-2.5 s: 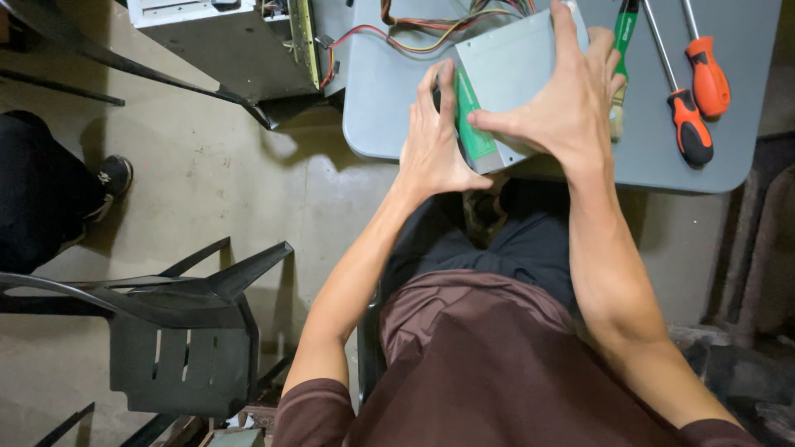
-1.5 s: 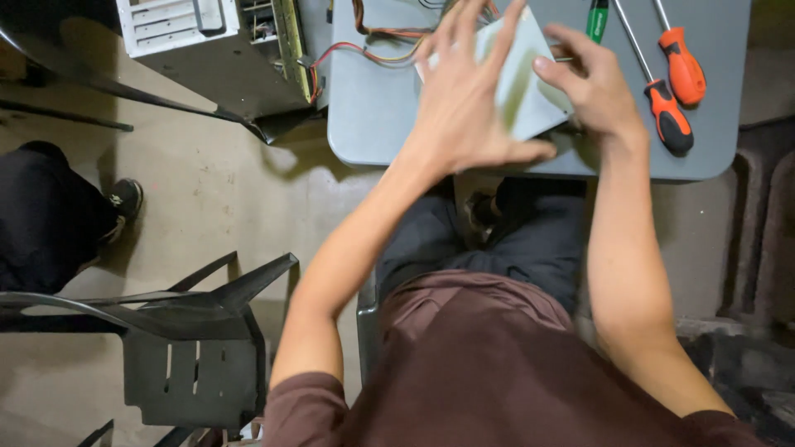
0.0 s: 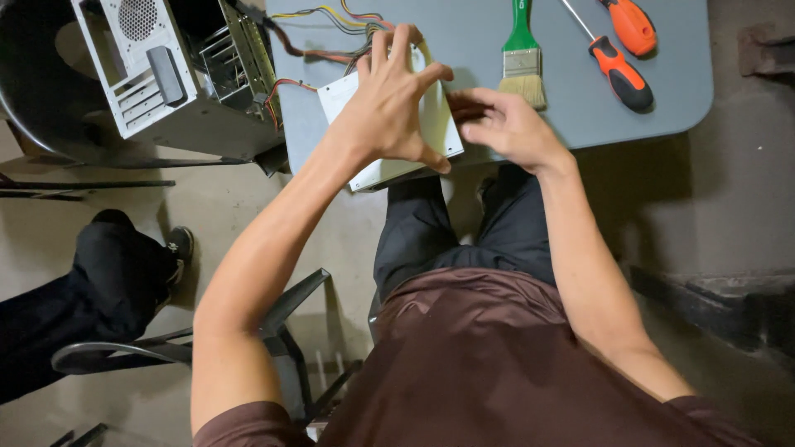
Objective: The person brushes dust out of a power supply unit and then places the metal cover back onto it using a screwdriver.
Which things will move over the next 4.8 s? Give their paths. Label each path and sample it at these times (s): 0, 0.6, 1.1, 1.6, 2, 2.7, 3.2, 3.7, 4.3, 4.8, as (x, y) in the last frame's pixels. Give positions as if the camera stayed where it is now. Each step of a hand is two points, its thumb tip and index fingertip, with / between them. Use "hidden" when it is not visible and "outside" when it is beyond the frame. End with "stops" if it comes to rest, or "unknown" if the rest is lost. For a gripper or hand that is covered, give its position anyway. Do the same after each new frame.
grey metal power supply cover: (388, 118) (384, 124) (382, 120) (397, 92) (390, 90) (394, 77) (397, 81) (401, 93) (404, 100) (409, 100)
left hand: (448, 176)/(450, 76) (438, 174)/(434, 72) (467, 69)/(429, 39) (382, 19)/(366, 9) (324, 78)/(343, 70) (310, 69)/(327, 56) (320, 71)/(319, 58) (334, 88)/(336, 76) (341, 88)/(345, 71) (343, 88)/(352, 68)
right hand: (462, 132)/(446, 100) (430, 170)/(444, 119) (441, 126)/(431, 87) (436, 84)/(474, 108) (440, 76)/(480, 108) (450, 41)/(501, 67) (457, 63)/(499, 85) (452, 82)/(459, 84) (454, 89)/(473, 106) (463, 92)/(471, 105)

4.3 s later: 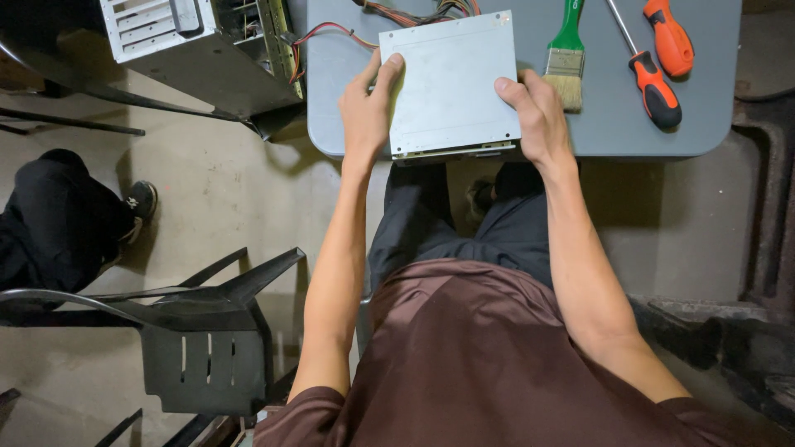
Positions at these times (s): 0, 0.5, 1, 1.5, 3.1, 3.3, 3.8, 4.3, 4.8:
grey metal power supply cover: (451, 83) (459, 80) (466, 85) (466, 86) (471, 81) (472, 79) (479, 84) (486, 87) (480, 93)
power supply unit with cables: (451, 106) (451, 106) (462, 99) (462, 98) (467, 92) (466, 90) (473, 93) (480, 96) (476, 101)
left hand: (396, 57)/(393, 42) (400, 57)/(404, 40) (406, 60)/(403, 44) (408, 67)/(416, 55) (418, 44)/(420, 52) (416, 28)/(415, 32) (470, 116)/(383, 58) (470, 120)/(384, 54) (476, 133)/(390, 75)
right hand: (504, 81)/(514, 103) (514, 86)/(513, 101) (510, 94)/(524, 119) (505, 97)/(531, 123) (507, 56)/(500, 28) (498, 65)/(502, 49) (491, 67)/(508, 70) (497, 71)/(509, 44) (515, 77)/(514, 75)

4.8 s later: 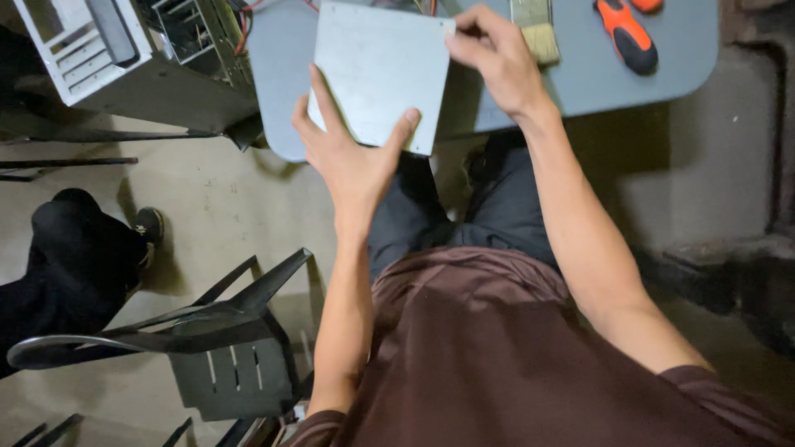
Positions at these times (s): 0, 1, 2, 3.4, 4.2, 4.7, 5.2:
grey metal power supply cover: (380, 77) (389, 55) stops
power supply unit with cables: (381, 86) (389, 58) stops
orange and black screwdriver: (615, 15) (618, 18) (665, 38) (615, 122) (588, 125) (587, 122) (563, 114)
green-handled paintbrush: (532, 15) (532, 15) outside outside stops
left hand: (413, 113)/(312, 67) (436, 113)/(396, 72) (559, 21)/outside outside outside outside outside
right hand: (450, 43)/(451, 41) (627, 23)/(627, 18) (655, 41)/(649, 37) (617, 105)/(617, 101) (595, 106)/(582, 108) (591, 104)/(579, 105) (569, 103)/(558, 102)

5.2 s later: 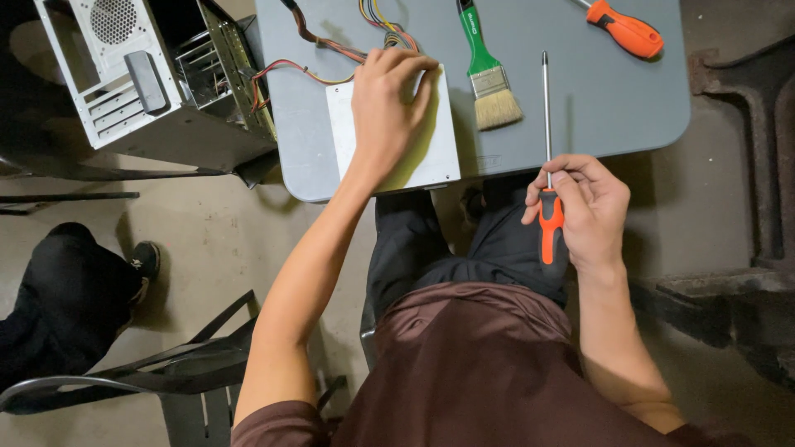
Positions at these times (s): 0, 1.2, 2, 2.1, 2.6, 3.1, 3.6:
orange and black screwdriver: (550, 199) (488, 115) (472, 111) (471, 112) (468, 113) (468, 114) (491, 92)
left hand: (432, 69)/(437, 66) (419, 59)/(424, 54) (430, 73)/(435, 73) stops
right hand: (555, 175)/(545, 174) (435, 79)/(432, 52) (431, 85)/(430, 71) (431, 86)/(430, 71) (432, 83)/(426, 74) (434, 82)/(430, 67) (500, 89)/(471, 41)

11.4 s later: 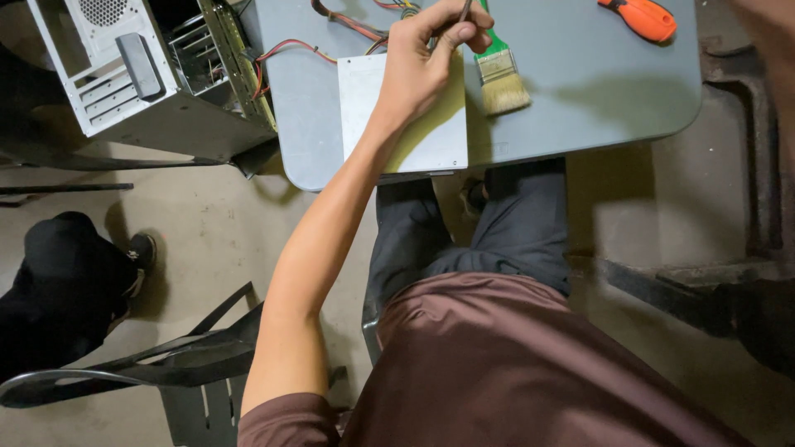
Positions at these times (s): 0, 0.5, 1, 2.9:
grey metal power supply cover: (404, 114) (404, 114) (416, 98) (423, 82)
power supply unit with cables: (404, 118) (404, 118) (415, 105) (423, 89)
orange and black screwdriver: (466, 11) (585, 35) (657, 50) (565, 62)
left hand: (466, 27)/(485, 28) (476, 8)/(466, 19) (421, 171)/(455, 36) (447, 155)/(454, 43)

